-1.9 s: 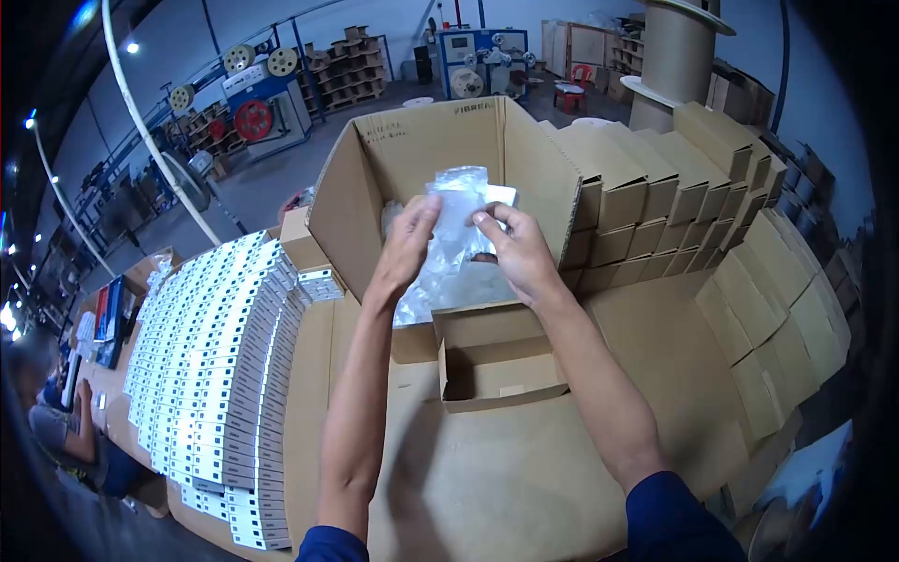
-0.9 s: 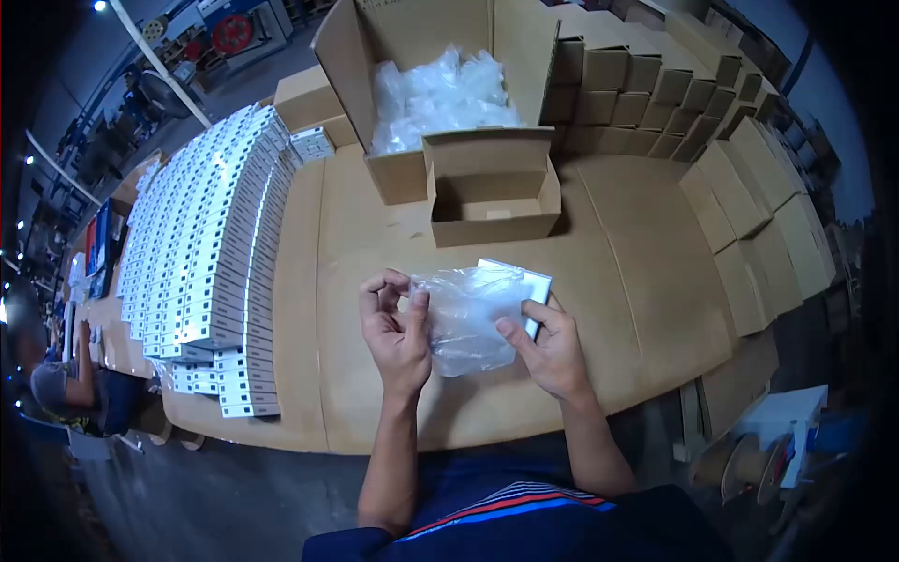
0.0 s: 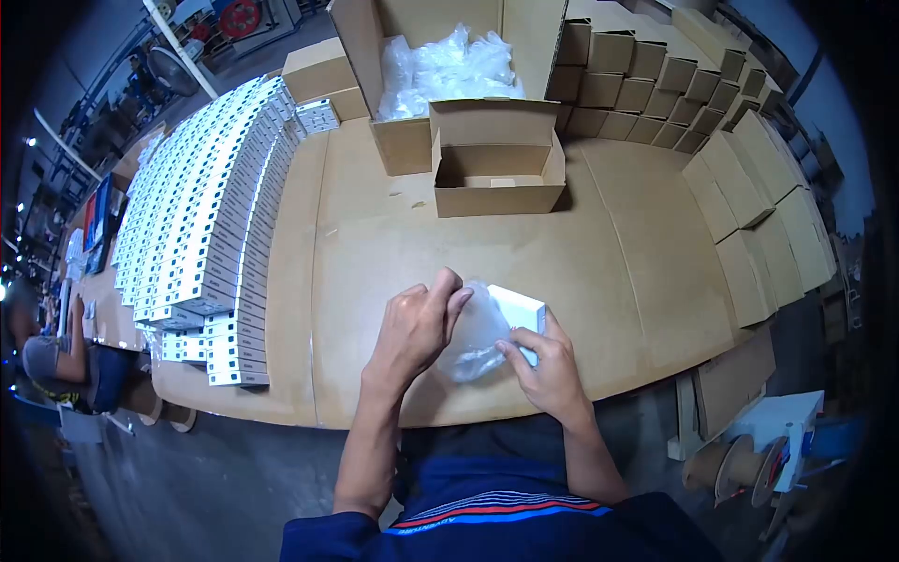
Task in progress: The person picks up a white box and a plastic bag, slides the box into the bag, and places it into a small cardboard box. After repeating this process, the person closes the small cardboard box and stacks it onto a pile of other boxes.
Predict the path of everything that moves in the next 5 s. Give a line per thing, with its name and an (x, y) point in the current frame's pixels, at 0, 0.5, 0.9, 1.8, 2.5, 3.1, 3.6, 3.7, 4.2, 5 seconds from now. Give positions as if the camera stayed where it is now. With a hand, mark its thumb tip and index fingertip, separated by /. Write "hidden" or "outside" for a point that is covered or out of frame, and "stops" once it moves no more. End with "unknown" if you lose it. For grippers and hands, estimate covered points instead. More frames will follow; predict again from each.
white box with logo: (517, 316) (529, 307) (548, 255) (458, 281) (452, 293) (467, 314) (466, 307) (468, 312) (468, 316) (468, 308)
clear plastic bag: (473, 334) (465, 307) (467, 327) (464, 340) (456, 330) (466, 308) stops
left hand: (460, 291)/(450, 294) (484, 335)/(463, 299) (478, 345)/(457, 314) (467, 347)/(443, 316) (417, 317)/(431, 298) (422, 311)/(434, 286) (456, 319)/(443, 284) (450, 313)/(455, 296) (436, 298)/(451, 292) (469, 320)/(469, 300)
right hand: (500, 348)/(507, 340) (498, 331)/(508, 321) (565, 268)/(598, 216) (471, 272)/(475, 243) (500, 304)/(497, 293) (505, 299)/(501, 287) (485, 321)/(489, 289) (485, 322)/(484, 303) (483, 337)/(477, 317) (505, 322)/(492, 301)

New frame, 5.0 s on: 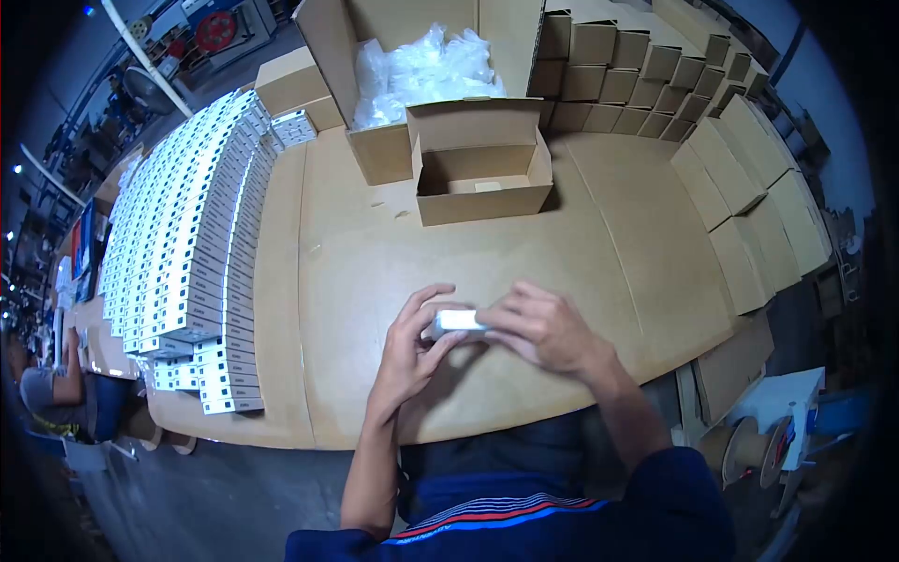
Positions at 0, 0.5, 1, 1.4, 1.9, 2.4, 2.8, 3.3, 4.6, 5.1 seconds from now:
white box with logo: (459, 322) (517, 148) (529, 153) (527, 163) stops
clear plastic bag: (459, 322) (516, 145) (528, 153) (527, 162) stops
white box with logo: (291, 122) (291, 122) (291, 122) (291, 122) (291, 122) (291, 122) (295, 125) (284, 148) (435, 10) (495, 146)
clear plastic bag: hidden hidden hidden hidden hidden hidden hidden hidden (415, 22) (439, 144)
left hand: (462, 335)/(460, 314) (448, 233)/(426, 182) (458, 237)/(421, 189) (455, 240)/(423, 190) (451, 248)/(427, 186) (300, 165)/(285, 148) (289, 131)/(287, 115) (280, 173)/(269, 160) (409, 20)/(402, 11) (412, 141)/(410, 149)
right hand: (499, 335)/(484, 314) (525, 163)/(536, 151) (534, 162)/(541, 153) (535, 168)/(541, 160) (521, 181)/(545, 153) (308, 166)/(312, 166) (305, 140)/(317, 150) (275, 150)/(287, 112) (427, 37)/(433, 23) (479, 167)/(479, 175)

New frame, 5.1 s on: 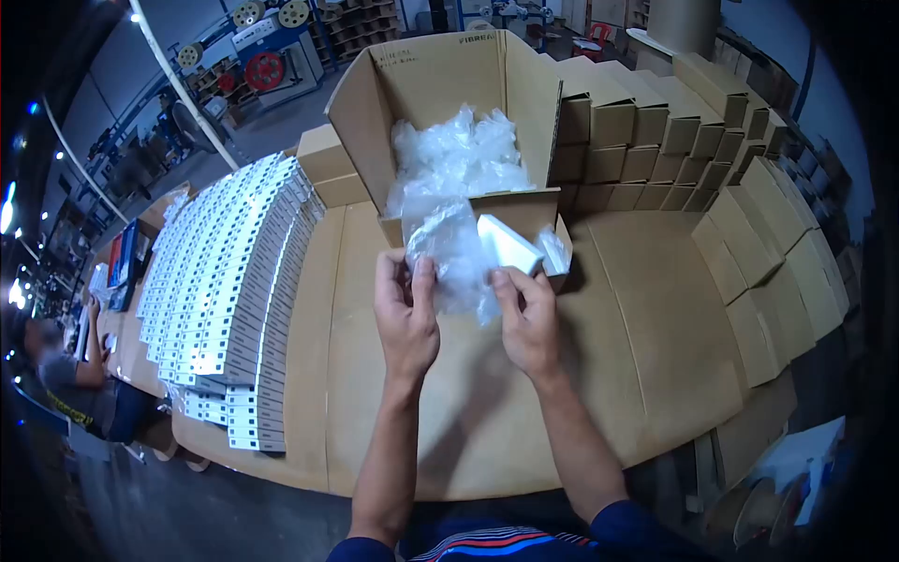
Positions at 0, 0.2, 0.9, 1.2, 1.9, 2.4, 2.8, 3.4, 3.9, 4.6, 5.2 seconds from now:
white box with logo: (508, 249) (509, 329) (499, 394) (504, 398) (528, 385) (527, 387) (542, 368) (477, 389) (479, 379) (463, 390) (459, 389)
clear plastic bag: (452, 257) (456, 334) (467, 432) (465, 434) (475, 407) (477, 411) (476, 421) (478, 427) (464, 421) (466, 427) (458, 423)
left hand: (426, 259)/(426, 263) (425, 344)/(428, 355) (448, 415)/(438, 413) (428, 395)/(427, 413) (430, 408)/(419, 388) (486, 437)/(470, 401) (483, 443)/(467, 416) (482, 439)/(464, 405) (473, 434)/(455, 402) (429, 403)/(443, 390) (418, 400)/(421, 395)
right hand: (487, 278)/(490, 280) (473, 362)/(484, 350) (488, 422)/(487, 424) (494, 423)/(494, 430) (503, 413)/(501, 414) (510, 416)/(512, 410) (547, 387)/(584, 345) (489, 391)/(478, 364) (490, 381)/(505, 358) (497, 390)/(503, 360) (493, 401)/(490, 393)

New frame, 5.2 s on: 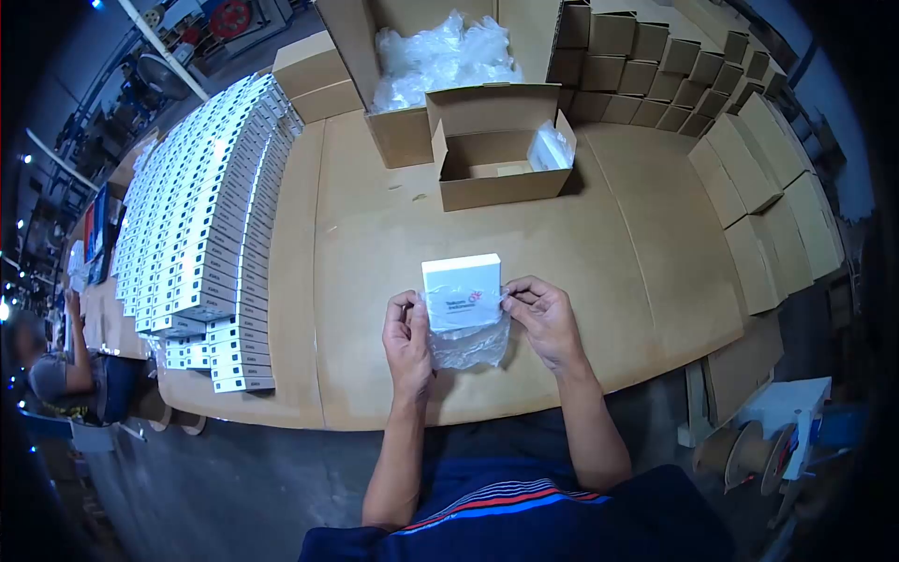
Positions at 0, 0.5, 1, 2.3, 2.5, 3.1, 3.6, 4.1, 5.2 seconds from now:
white box with logo: (462, 292) (479, 297) (473, 310) (479, 307) (475, 305) (481, 325) (473, 316) (534, 123) (535, 152)
clear plastic bag: (465, 329) (476, 310) (470, 307) (476, 302) (471, 298) (473, 319) (473, 317) (532, 119) (535, 151)
left hand: (418, 305)/(420, 299) (426, 298)/(429, 295) (420, 297)/(421, 294) (440, 290)/(457, 295) (429, 286)/(450, 290) (450, 316)/(450, 286) (476, 328)/(481, 310) (468, 231)/(455, 173) (426, 284)/(385, 230)
right hand: (503, 302)/(499, 293) (513, 295)/(507, 288) (510, 296)/(510, 291) (520, 292)/(513, 287) (489, 333)/(484, 315) (494, 340)/(487, 314) (516, 335)/(504, 318) (549, 145)/(561, 131) (539, 165)/(549, 154)

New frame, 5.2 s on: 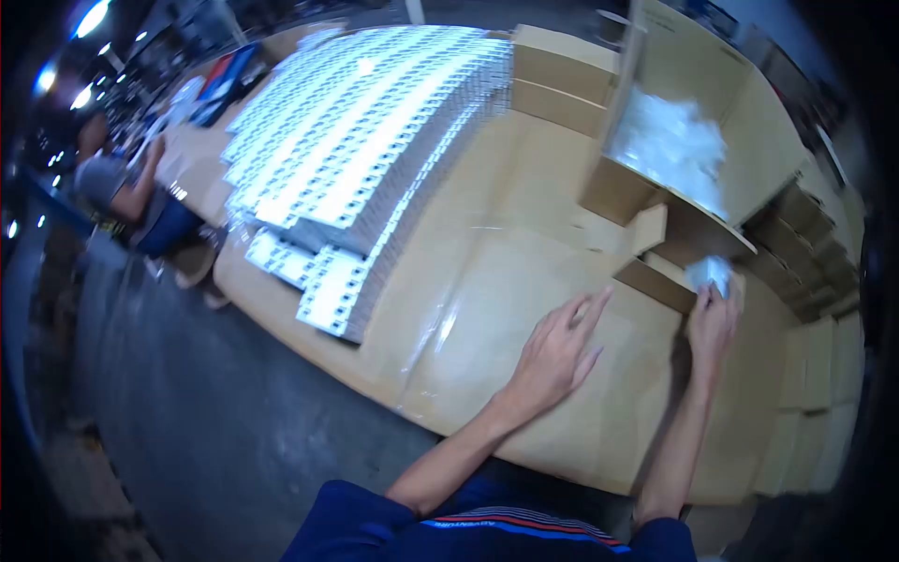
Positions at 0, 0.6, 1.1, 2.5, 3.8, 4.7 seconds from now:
white box with logo: hidden (300, 239) (321, 218) (754, 208) (743, 124) (679, 356)
clear plastic bag: hidden hidden hidden hidden (709, 129) (644, 341)
left hand: (596, 349)/(604, 288) (328, 290)/(302, 251) (338, 260)/(335, 222) (670, 167)/(668, 152) (715, 90)/(702, 100) (605, 323)/(621, 321)
right hand: (707, 291)/(715, 283) (398, 260)/(356, 207) (394, 236)/(352, 202) (735, 231)/(729, 216) (719, 130)/(717, 131) (642, 372)/(641, 350)

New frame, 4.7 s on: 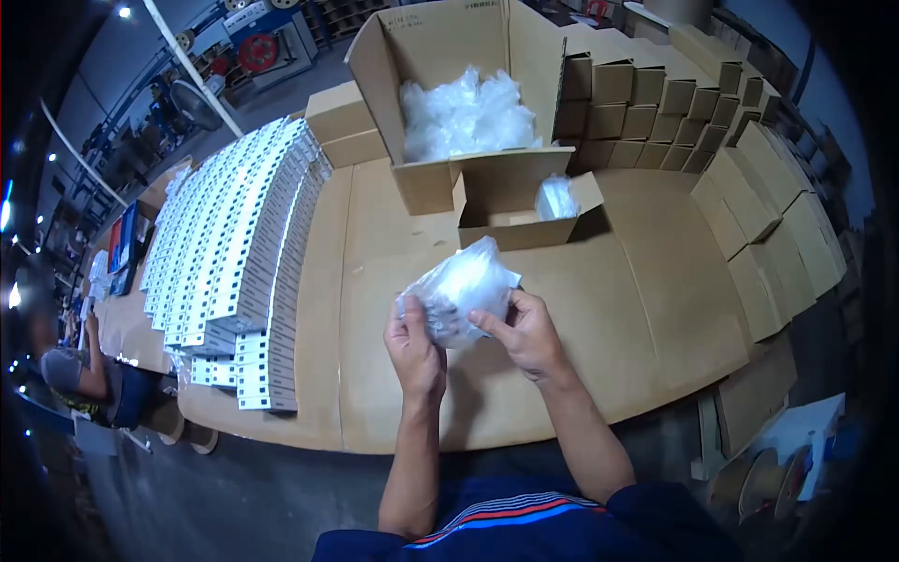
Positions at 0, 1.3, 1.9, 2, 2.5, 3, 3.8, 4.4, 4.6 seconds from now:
white box with logo: (494, 285) (516, 311) (514, 328) (515, 331) (517, 334) (523, 322) (480, 310) (477, 317) (472, 319)
clear plastic bag: (458, 292) (461, 336) (472, 361) (470, 362) (471, 357) (463, 349) (475, 364) stops
left hand: (406, 297)/(427, 289) (428, 331)/(405, 312) (442, 330)/(440, 321) (441, 326)/(438, 311) (455, 341)/(435, 302) (486, 367)/(456, 329) (483, 374)/(461, 342) (489, 375)/(467, 342) (457, 356)/(459, 337)
right hand: (470, 317)/(470, 300) (494, 355)/(502, 343) (504, 360)/(508, 352) (505, 365)/(511, 359) (505, 369)/(512, 360) (513, 359)/(512, 341) (498, 310)/(520, 279) (490, 305)/(499, 284) (485, 300)/(495, 289)

